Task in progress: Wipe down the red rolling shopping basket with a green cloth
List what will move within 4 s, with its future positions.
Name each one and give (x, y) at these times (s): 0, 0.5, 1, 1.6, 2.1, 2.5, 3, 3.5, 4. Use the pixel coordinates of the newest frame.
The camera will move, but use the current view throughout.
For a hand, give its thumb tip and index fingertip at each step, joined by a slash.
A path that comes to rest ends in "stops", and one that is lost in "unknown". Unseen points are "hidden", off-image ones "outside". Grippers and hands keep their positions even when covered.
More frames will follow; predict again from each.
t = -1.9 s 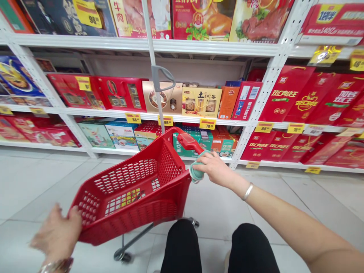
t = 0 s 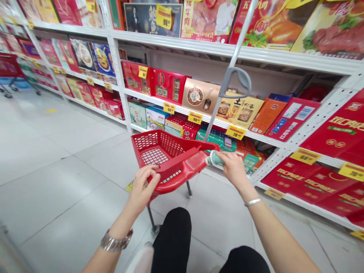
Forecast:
red rolling shopping basket: (168, 159) (165, 158) (163, 160) (160, 161) (165, 163) (170, 163) (184, 161) (180, 164) (186, 163)
green cloth: (216, 159) (157, 197) (209, 166) (160, 186) (201, 178) (221, 172) (148, 174) (200, 186) (216, 183)
left hand: (157, 175)/(156, 183) (145, 185)/(142, 171) unknown
right hand: (225, 162)/(214, 155) (169, 196)/(152, 193) (215, 169)/(204, 162) (171, 188)/(155, 183) (207, 179)/(196, 172) (229, 174)/(216, 165) (152, 179)/(142, 173) (210, 187)/(196, 179) (225, 184)/(211, 177)

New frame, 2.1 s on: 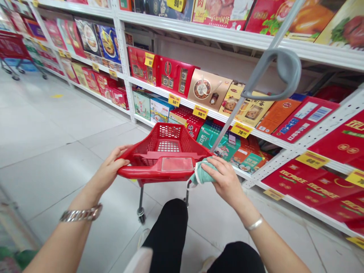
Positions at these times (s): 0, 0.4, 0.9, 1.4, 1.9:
red rolling shopping basket: (168, 154) (173, 154) (187, 154) (183, 157) (189, 156)
green cloth: (204, 172) (225, 168) (151, 163) (203, 179) (219, 178)
left hand: (131, 160)/(133, 147) (139, 152)/(142, 142) (148, 146)/(151, 141) (150, 147)/(153, 142) (156, 140)/(159, 137)
right hand: (210, 174)/(200, 166) (233, 170)/(220, 160) (154, 168)/(145, 162) (213, 181)/(199, 173) (228, 180)/(215, 171)

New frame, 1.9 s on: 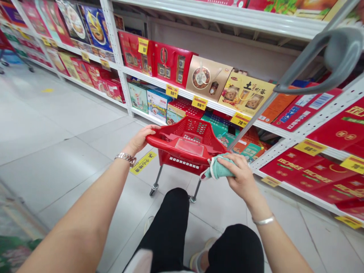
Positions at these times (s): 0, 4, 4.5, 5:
red rolling shopping basket: (189, 147) hidden hidden (177, 153)
green cloth: (220, 167) (237, 163) (189, 161) (199, 164)
right hand: (228, 168)/(215, 160) (243, 168)/(238, 158) (193, 163)/(187, 156) (202, 165)/(196, 160)

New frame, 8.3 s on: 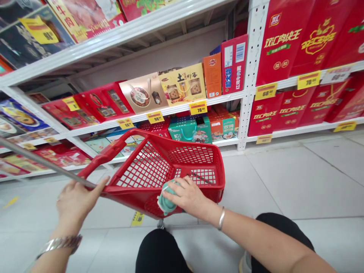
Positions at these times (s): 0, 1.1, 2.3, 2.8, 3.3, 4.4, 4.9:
red rolling shopping basket: (164, 173) hidden (164, 166) (162, 167) (160, 170) (156, 176) (163, 176)
green cloth: (169, 197) (186, 193) (198, 184) (194, 211) (194, 190) (182, 217) (205, 177)
right hand: (172, 197)/(162, 194) (193, 190)/(181, 187) (204, 186)/(190, 182) (195, 205)/(187, 209) (195, 194)/(186, 195) (185, 214)/(175, 215) (212, 177)/(196, 178)

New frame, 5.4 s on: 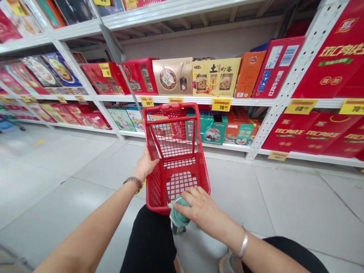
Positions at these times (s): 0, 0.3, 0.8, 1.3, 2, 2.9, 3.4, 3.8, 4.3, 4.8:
red rolling shopping basket: (176, 159) (179, 160) (184, 158) (180, 160) (180, 157) (186, 156) (190, 154) (192, 152) (191, 152) (188, 151)
green cloth: (180, 214) (201, 192) (182, 200) (198, 167) (170, 196) (215, 142) (211, 154) (185, 177) (191, 171) (228, 137)
left hand: (158, 159)/(150, 145) (161, 153)/(156, 142) (156, 171)/(146, 158) (146, 173)/(144, 162) (144, 169)/(143, 159) (152, 160)/(151, 153) (162, 169)/(150, 165) (158, 167)/(149, 164) (154, 165)/(148, 161) (152, 166)/(145, 157)
right hand: (183, 210)/(175, 208) (202, 193)/(192, 190) (190, 206)/(175, 200) (208, 167)/(192, 163) (171, 199)/(162, 196) (216, 141)/(209, 141) (214, 151)/(206, 150) (187, 174)/(179, 171) (195, 169)/(186, 165) (232, 136)/(222, 134)

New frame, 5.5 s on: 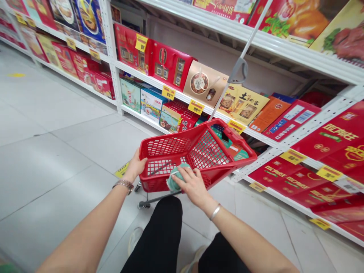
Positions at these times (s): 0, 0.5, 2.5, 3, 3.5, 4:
red rolling shopping basket: (191, 158) (185, 161) hidden (180, 162) (185, 160) (192, 162)
green cloth: (177, 178) (240, 163) (180, 177) (216, 169) (231, 161) (142, 189)
right hand: (181, 182)/(171, 177) (249, 169)/(236, 161) (182, 178)/(174, 175) (226, 170)/(212, 164) (238, 161)/(227, 155) (146, 187)/(138, 181)

